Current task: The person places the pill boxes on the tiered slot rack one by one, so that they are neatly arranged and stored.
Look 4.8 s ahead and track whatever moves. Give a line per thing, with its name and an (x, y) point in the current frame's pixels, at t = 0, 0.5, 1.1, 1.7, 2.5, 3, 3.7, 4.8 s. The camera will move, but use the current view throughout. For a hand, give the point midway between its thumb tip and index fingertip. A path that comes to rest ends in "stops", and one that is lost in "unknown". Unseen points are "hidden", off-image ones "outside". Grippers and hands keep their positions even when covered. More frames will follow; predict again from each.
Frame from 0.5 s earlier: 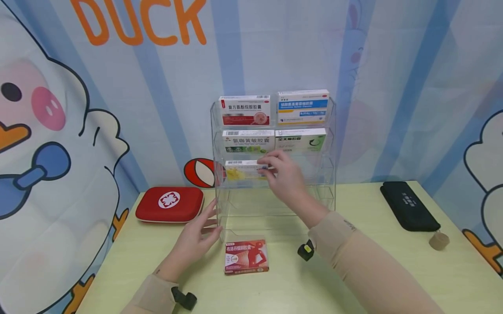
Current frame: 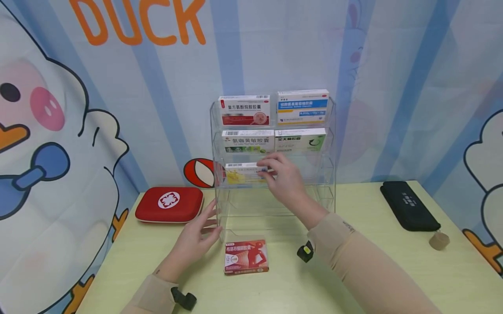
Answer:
red pill box: (246, 257) (246, 257) (246, 257) (246, 257) (251, 261) (261, 246) (292, 178) (298, 165)
right hand: (257, 169) (264, 172) (256, 213) (254, 240) (259, 248) (271, 231) (307, 176) (309, 164)

